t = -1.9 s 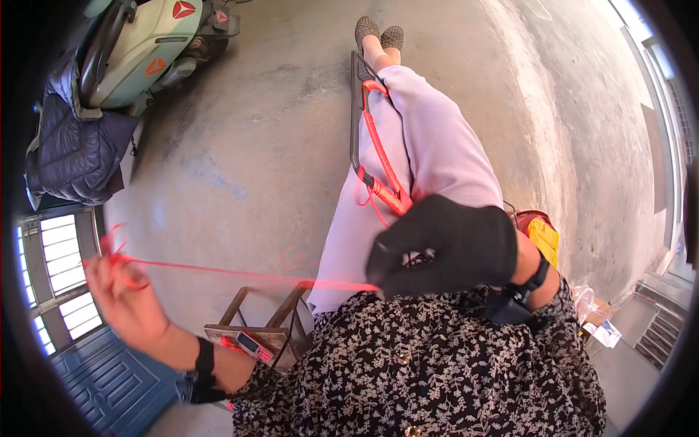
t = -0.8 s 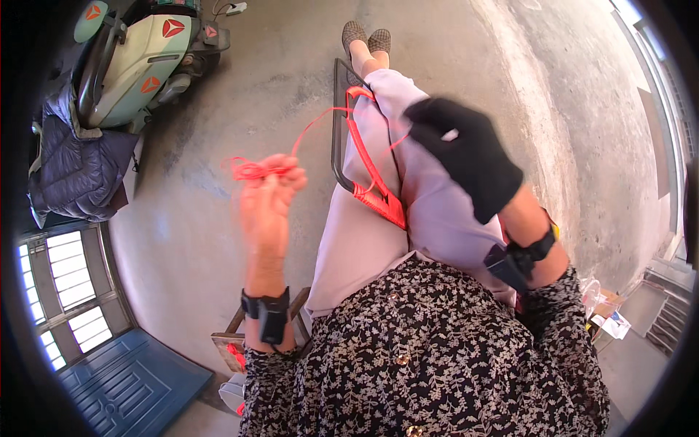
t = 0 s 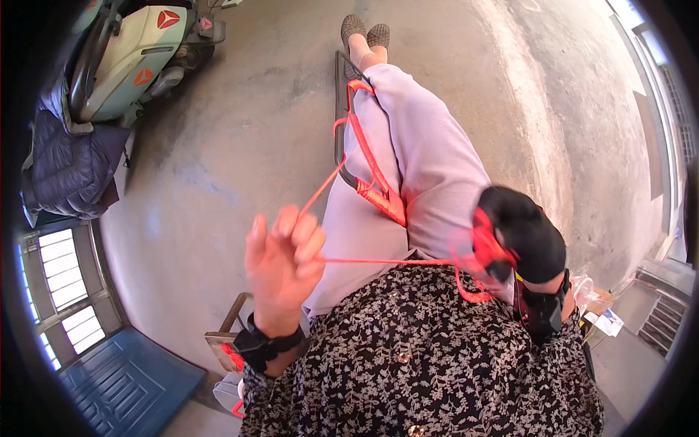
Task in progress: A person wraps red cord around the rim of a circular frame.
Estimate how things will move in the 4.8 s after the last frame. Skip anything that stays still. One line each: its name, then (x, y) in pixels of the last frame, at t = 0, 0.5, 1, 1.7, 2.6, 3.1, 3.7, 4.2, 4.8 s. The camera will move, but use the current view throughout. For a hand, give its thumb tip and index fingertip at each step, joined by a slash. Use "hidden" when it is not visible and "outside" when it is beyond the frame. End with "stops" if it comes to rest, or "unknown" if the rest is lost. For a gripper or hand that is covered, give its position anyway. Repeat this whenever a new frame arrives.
red cord bundle: (481, 251) (377, 209) (383, 201) (373, 188) (116, 408) (338, 212) (273, 150) (449, 141) (386, 193)
left hand: (261, 214)/(294, 219) (326, 301)/(328, 304) (237, 315)/(234, 309) (351, 173)/(353, 154) unknown
right hand: (500, 248)/(486, 245) (378, 211)/(383, 194) (389, 200)/(394, 188) (375, 154)/(377, 141) (322, 206)/(309, 175) (437, 256)/(407, 272) (415, 140)/(418, 113) (457, 146)/(429, 136) (383, 204)/(392, 187)

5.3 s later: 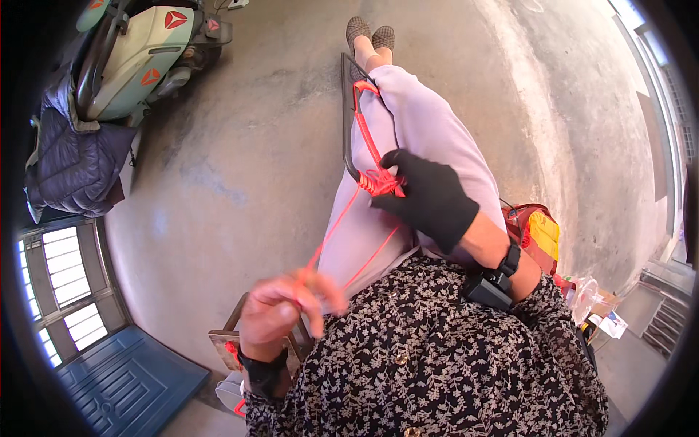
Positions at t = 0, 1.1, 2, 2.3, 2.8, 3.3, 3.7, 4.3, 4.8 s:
black metal frame partly wrapped in red: (365, 132) (366, 131) (366, 131) (366, 131) (363, 129) (357, 135) (367, 133) (358, 141) (346, 149)
red cord bundle: (380, 184) (182, 313) (280, 165) (288, 156) (339, 154) (575, 214) (397, 198) (379, 205) (360, 216)
left hand: (289, 302)/(309, 295) (126, 273)/(152, 276) (268, 158)/(280, 148) (290, 173)/(297, 146) (340, 170)/(338, 158) (305, 188)/(351, 193) (296, 257)/(316, 245) (290, 290)/(295, 282) (313, 194)/(317, 189)
right hand: (382, 189)/(393, 176) (401, 221)/(393, 221) (447, 117)/(441, 98) (388, 181)/(381, 172) (365, 169)/(366, 165) (406, 58)/(385, 63) (390, 214)/(396, 186) (384, 212)/(388, 200) (373, 214)/(376, 210)

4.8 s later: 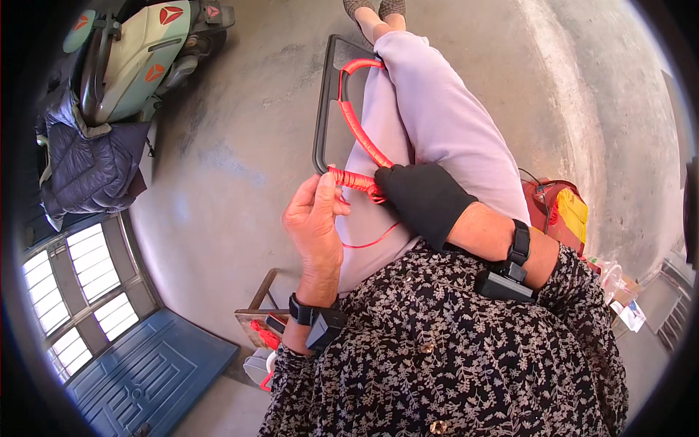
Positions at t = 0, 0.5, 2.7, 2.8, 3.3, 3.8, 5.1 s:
black metal frame partly wrapped in red: (356, 127) (352, 133) (367, 112) (367, 112) (367, 112) (375, 104) (372, 112)
red cord bundle: (375, 197) (371, 204) (304, 189) (279, 221) (154, 304) (354, 166) (432, 158)
left hand: (324, 177)/(328, 170) (334, 183)/(337, 194) (298, 192)/(306, 177) (263, 215)/(269, 193) (127, 287)/(128, 280) (392, 172)/(375, 149) (306, 225)/(333, 225)
right hand: (388, 193)/(392, 189) (389, 200)/(390, 194) (416, 129)/(410, 100) (411, 140)/(407, 101) (397, 275)/(391, 262) (475, 273)/(465, 280) (439, 173)/(436, 179)

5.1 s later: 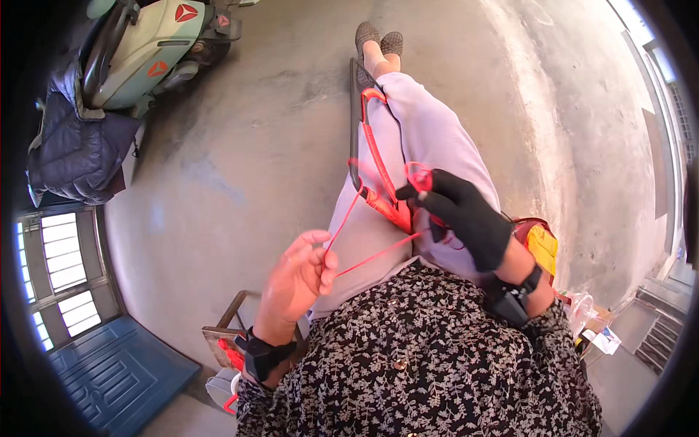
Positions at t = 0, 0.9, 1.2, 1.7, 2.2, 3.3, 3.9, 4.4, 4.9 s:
red cord bundle: (422, 188) (380, 156) (304, 193) (235, 225) (349, 198) (463, 193) (412, 156) (370, 164) (231, 277)
left hand: (295, 241)/(320, 244) (352, 180)/(358, 159) (285, 185)/(297, 184) (226, 207)/(245, 209) (375, 200)/(363, 183) (276, 220)/(324, 216) (289, 237)/(315, 216) (353, 185)/(355, 176) (196, 242)/(224, 251)
right hand: (427, 201)/(423, 208) (384, 167)/(386, 164) (386, 165)/(394, 125) (424, 257)/(409, 256) (446, 232)/(439, 250) (441, 191)/(426, 181) (409, 175)/(410, 169) (378, 179)/(379, 143) (362, 251)/(355, 231)

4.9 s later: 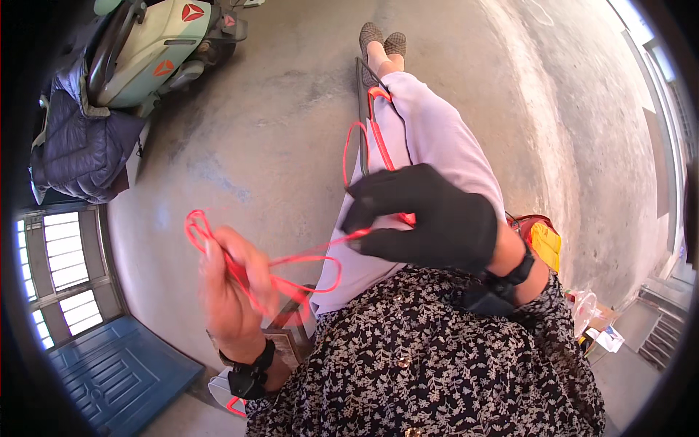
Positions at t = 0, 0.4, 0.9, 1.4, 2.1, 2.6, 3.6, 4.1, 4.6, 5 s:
black metal frame partly wrapped in red: (379, 138) (379, 138) (379, 138) (394, 132) (376, 137) (376, 137) (359, 151) (363, 148) (370, 136) (372, 135)
red cord bundle: (240, 271) (268, 210) (335, 206) (348, 179) (417, 138) (436, 181) (364, 216) (368, 216) (388, 153) (297, 188)
left hand: (205, 239)/(233, 247) (257, 201)/(273, 206) (355, 195)/(357, 184) (361, 202)/(347, 185) (297, 174)/(329, 169) (267, 223)/(309, 220) (326, 196)/(335, 187) (339, 211)/(349, 215) (353, 183)/(360, 163) (285, 187)/(299, 187)
right hand: (367, 243)/(361, 225) (435, 259)/(423, 257) (425, 234)/(412, 233) (454, 255)/(450, 260) (423, 145)/(412, 137) (425, 207)/(424, 194) (384, 222)/(387, 217) (385, 220)/(388, 211) (397, 160)/(398, 152) (389, 164)/(398, 124)

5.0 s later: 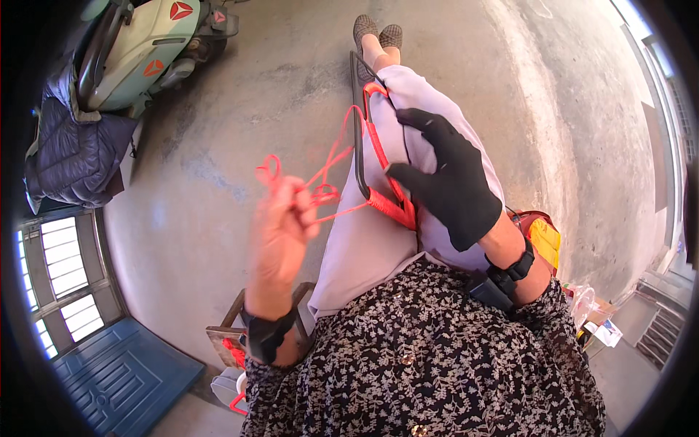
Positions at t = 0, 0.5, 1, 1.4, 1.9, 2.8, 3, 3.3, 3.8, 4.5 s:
red cord bundle: (295, 190) (205, 235) (366, 188) (335, 171) (520, 275) (408, 167) (386, 177) (349, 191) (195, 306) (332, 205)
left hand: (282, 189)/(297, 189) (178, 230)/(183, 229) (385, 204)/(372, 181) (343, 188)/(349, 174) (317, 184)/(373, 179) (308, 214)/(328, 184) (360, 187)/(365, 167) (343, 182)/(350, 174) (135, 275)/(142, 274) (361, 203)/(347, 191)
right hand: (393, 165)/(402, 123) (431, 211)/(414, 223) (463, 264)/(452, 275) (406, 180)/(408, 173) (480, 255)/(465, 254) (420, 174)/(412, 148) (404, 179)/(396, 148) (395, 175)/(401, 136) (389, 204)/(379, 205) (438, 169)/(423, 171)

